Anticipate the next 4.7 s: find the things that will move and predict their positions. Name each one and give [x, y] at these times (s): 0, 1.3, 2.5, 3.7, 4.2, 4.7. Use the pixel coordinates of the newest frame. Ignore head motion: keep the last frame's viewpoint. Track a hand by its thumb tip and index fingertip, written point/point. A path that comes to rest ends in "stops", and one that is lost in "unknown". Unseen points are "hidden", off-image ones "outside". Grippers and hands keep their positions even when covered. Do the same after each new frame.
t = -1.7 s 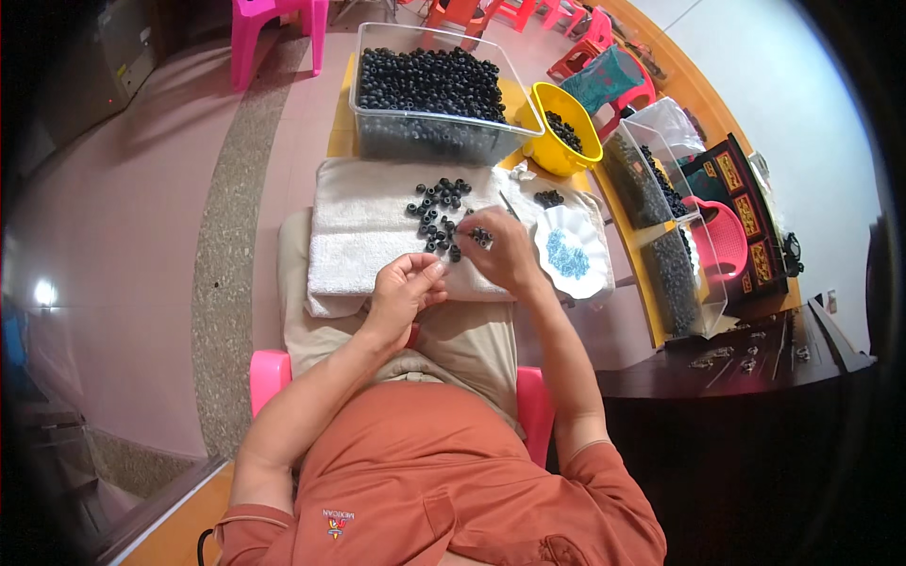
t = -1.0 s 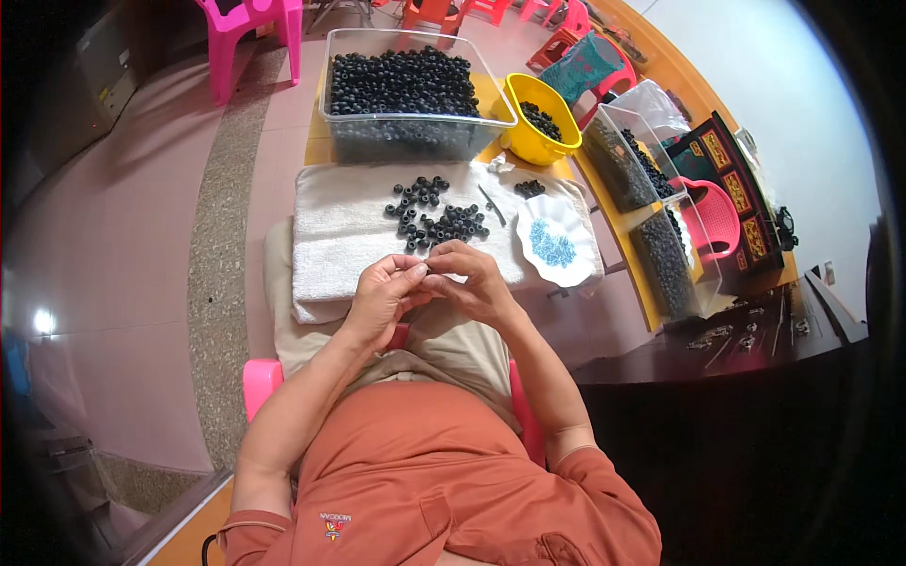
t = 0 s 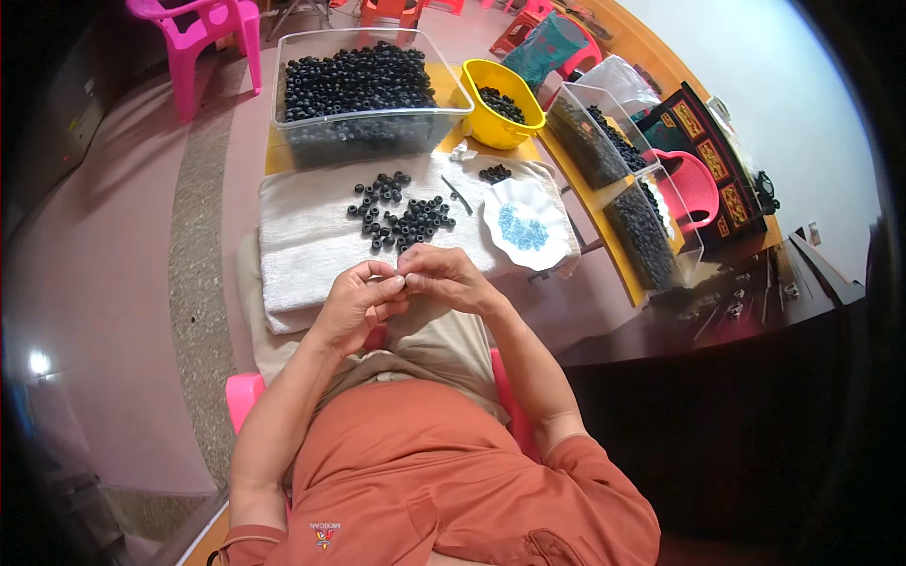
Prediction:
left hand: [398, 277]/[395, 273] [400, 281]/[398, 279] [401, 282]/[401, 281] [409, 286]/[411, 287] [396, 277]/[399, 275] [390, 272]/[391, 270]
right hand: [407, 284]/[400, 276] [527, 210]/[518, 204] [525, 218]/[523, 214] [421, 291]/[419, 291] [409, 301]/[407, 277] [404, 211]/[401, 205]

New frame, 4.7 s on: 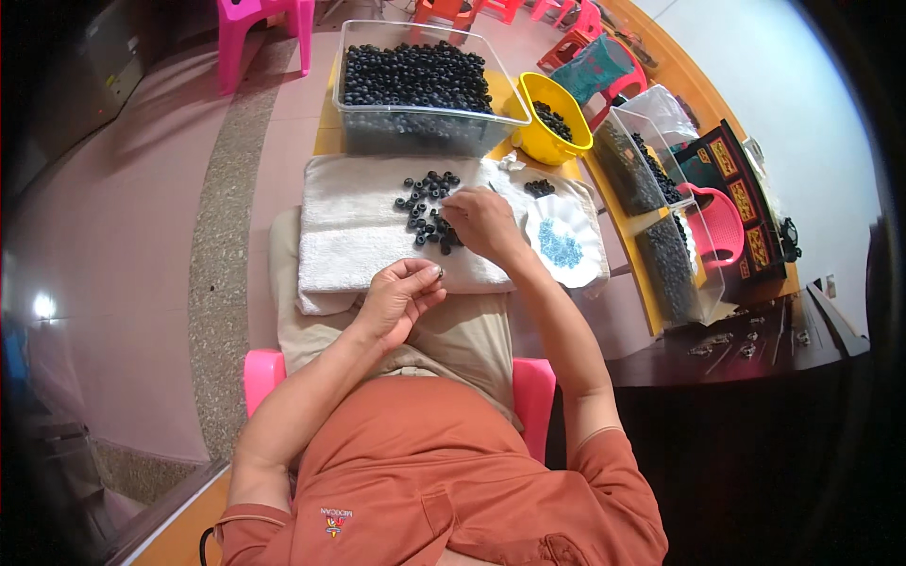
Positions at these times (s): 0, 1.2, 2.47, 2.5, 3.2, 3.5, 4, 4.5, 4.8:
right hand: [449, 210]/[447, 205] [461, 240]/[455, 229] [452, 269]/[447, 268] [452, 269]/[447, 268] [453, 270]/[448, 268] [451, 272]/[446, 270] [449, 273]/[445, 273] [444, 271]/[440, 269] [437, 269]/[437, 259]

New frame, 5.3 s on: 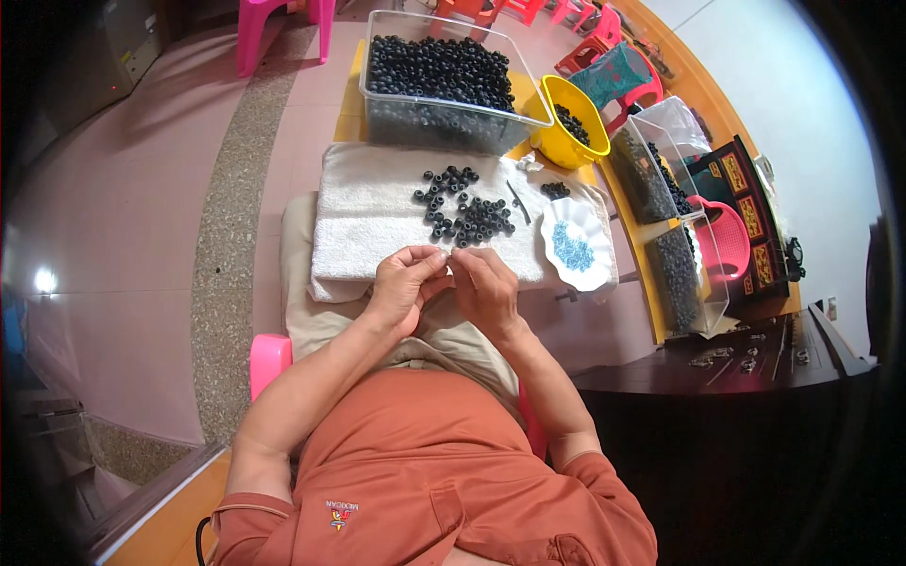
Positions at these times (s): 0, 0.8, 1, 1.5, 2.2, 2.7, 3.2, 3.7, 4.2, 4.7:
black plastic bead: [447, 259] [447, 261] [447, 262] [447, 263] [449, 264] [454, 262] [531, 219] hidden hidden hidden
right hand: [457, 264]/[457, 253] [445, 272]/[447, 253] [445, 271]/[449, 255] [447, 270]/[456, 249] [451, 274]/[455, 251] [461, 274]/[459, 260] [537, 219]/[534, 211] [541, 166]/[539, 161] [498, 211]/[493, 202] [470, 200]/[466, 193]

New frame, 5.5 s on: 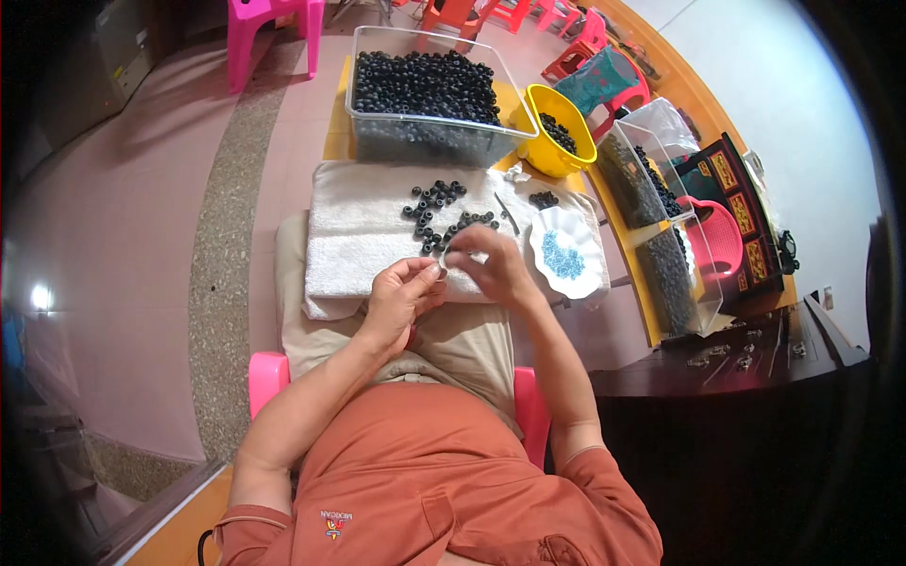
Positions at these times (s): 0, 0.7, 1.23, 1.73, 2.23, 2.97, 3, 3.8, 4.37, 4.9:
black plastic bead: [443, 266] [446, 284] [452, 290] [453, 292] [455, 293] [457, 295] stops
left hand: [435, 271]/[437, 267] [439, 277]/[443, 272] [446, 284]/[450, 283] [448, 285]/[452, 286] unknown
right hand: [452, 260]/[456, 245] [469, 291]/[471, 277] [558, 273]/[556, 262] [555, 272]/[555, 267] [563, 259]/[561, 257] [566, 236]/[559, 232] [565, 237]/[559, 233] [569, 232]/[565, 228] [469, 292]/[465, 296] [467, 291]/[459, 298]

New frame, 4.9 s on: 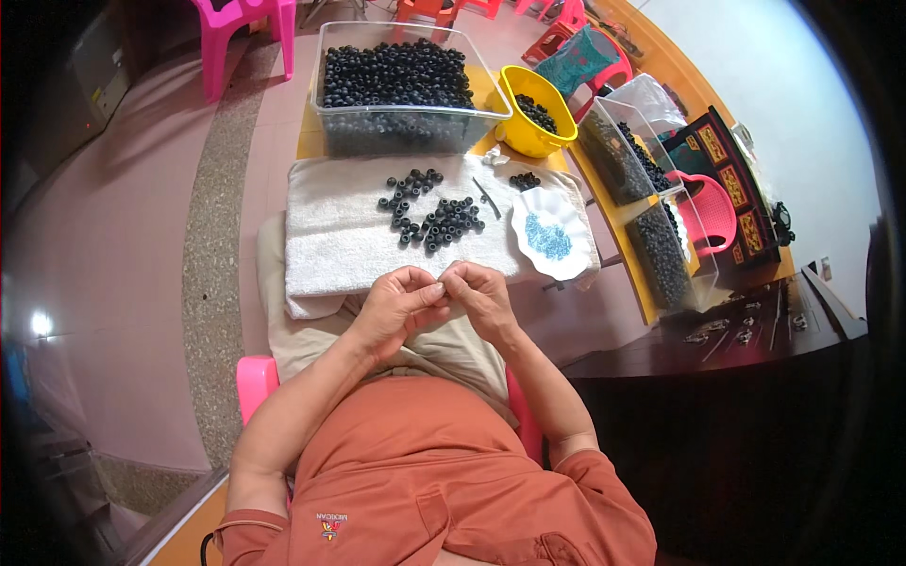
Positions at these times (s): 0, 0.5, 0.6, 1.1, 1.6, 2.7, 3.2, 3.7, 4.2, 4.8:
right hand: [447, 279]/[440, 287] [442, 286]/[436, 284] [441, 288]/[435, 283] [445, 283]/[444, 278] [448, 284]/[445, 280] [500, 205]/[486, 197] [485, 195]/[482, 190] [486, 201]/[479, 188] [475, 225]/[470, 220] [448, 258]/[439, 249]

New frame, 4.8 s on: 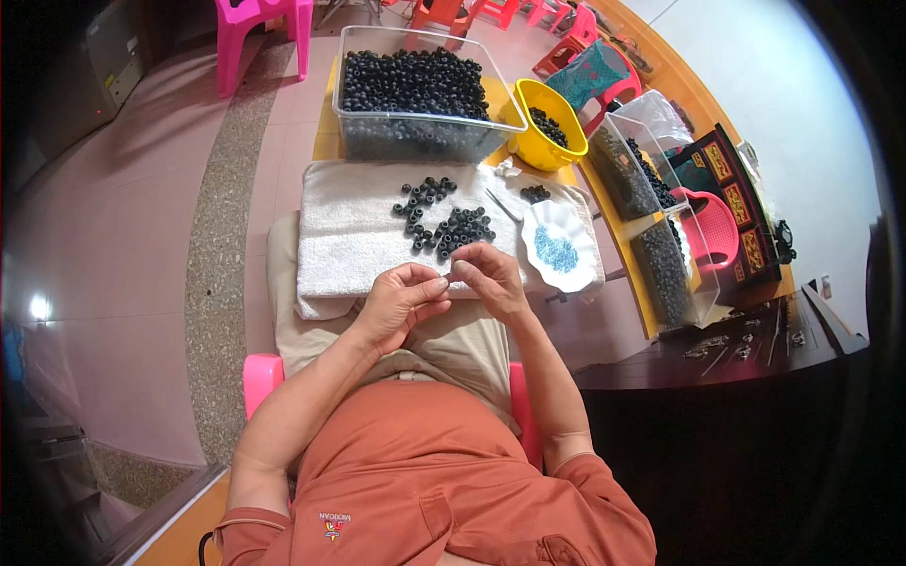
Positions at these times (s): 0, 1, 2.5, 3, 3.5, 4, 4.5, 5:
right hand: [460, 266]/[451, 257] [454, 279]/[454, 268] [458, 285]/[452, 278] [456, 287]/[451, 283] [455, 288]/[450, 283] [452, 287]/[445, 280] [447, 292]/[440, 258] [440, 293]/[442, 256]

